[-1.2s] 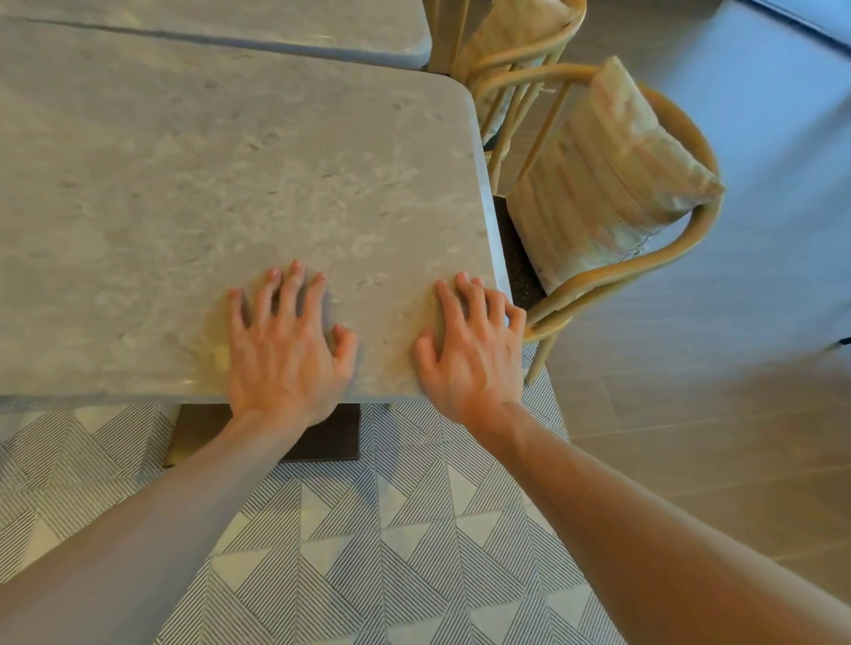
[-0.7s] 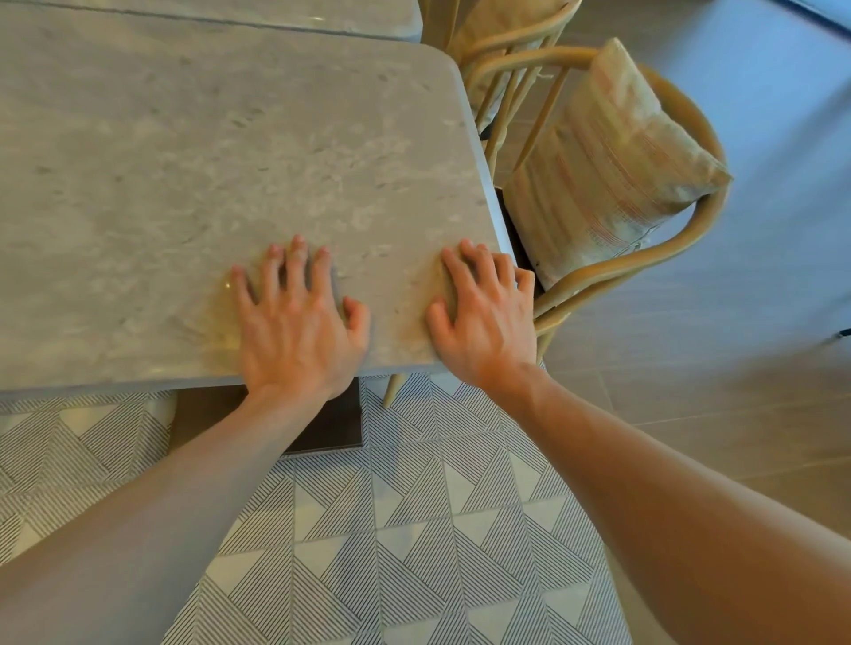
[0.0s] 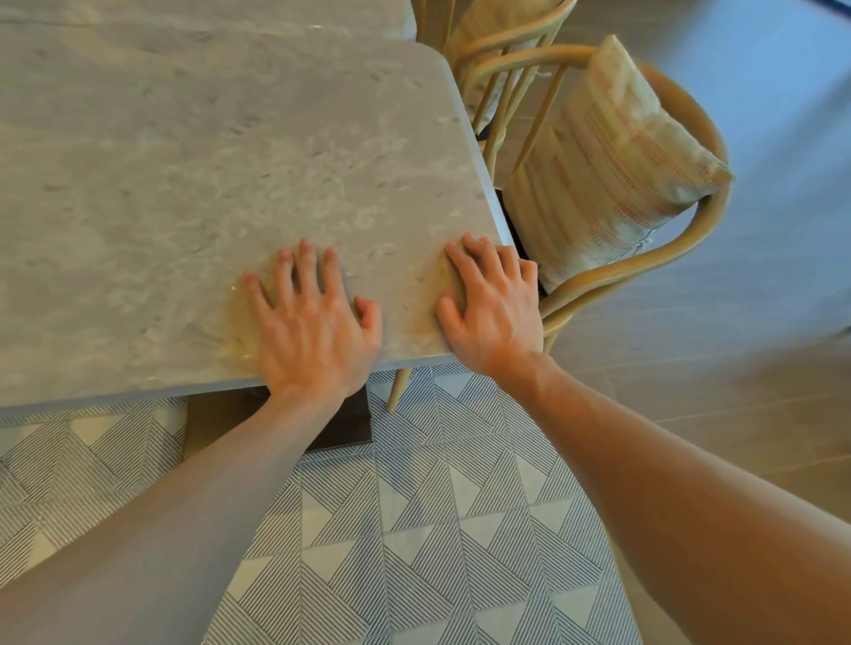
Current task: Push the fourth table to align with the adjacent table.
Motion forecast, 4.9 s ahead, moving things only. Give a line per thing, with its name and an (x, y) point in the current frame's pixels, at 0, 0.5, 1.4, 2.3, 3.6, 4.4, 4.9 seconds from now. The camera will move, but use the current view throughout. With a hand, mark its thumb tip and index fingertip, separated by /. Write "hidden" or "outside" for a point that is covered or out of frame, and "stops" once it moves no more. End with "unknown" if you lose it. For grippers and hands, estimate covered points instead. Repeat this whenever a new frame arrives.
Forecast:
gray marble-top table: (199, 180) (67, 166) outside outside (146, 188) stops
left hand: (358, 300)/(323, 258) (355, 312)/(323, 258) outside outside outside outside outside
right hand: (443, 289)/(453, 252) (424, 281)/(447, 259) outside outside outside outside outside

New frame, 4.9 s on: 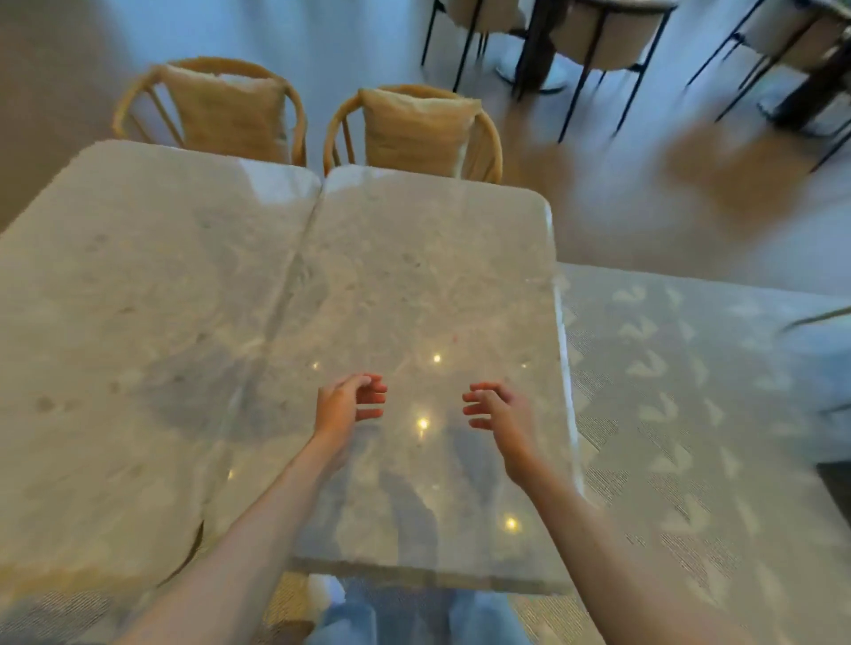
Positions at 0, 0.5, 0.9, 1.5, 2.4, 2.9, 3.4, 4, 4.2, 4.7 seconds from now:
gray marble-top table: (410, 332) (410, 332) (410, 332) (422, 335) (425, 335) (423, 337) (424, 337) (425, 340) (425, 340) (414, 332)
left hand: (365, 386)/(379, 384) (310, 463)/(320, 462) (290, 519)/(295, 545) (293, 521)/(310, 530) (293, 542)/(298, 543) (289, 553)/(296, 553) (289, 557)/(301, 558) (285, 563)/(296, 561) (282, 568)/(295, 566) (286, 561)/(305, 561)
right hand: (480, 399)/(470, 394) (449, 501)/(439, 504) (403, 543)/(392, 551) (400, 551)/(395, 551) (394, 558)/(404, 555) (396, 564)/(400, 558) (395, 568)/(396, 562) (395, 572)/(396, 566) (395, 575)/(393, 570) (395, 578)/(394, 573)

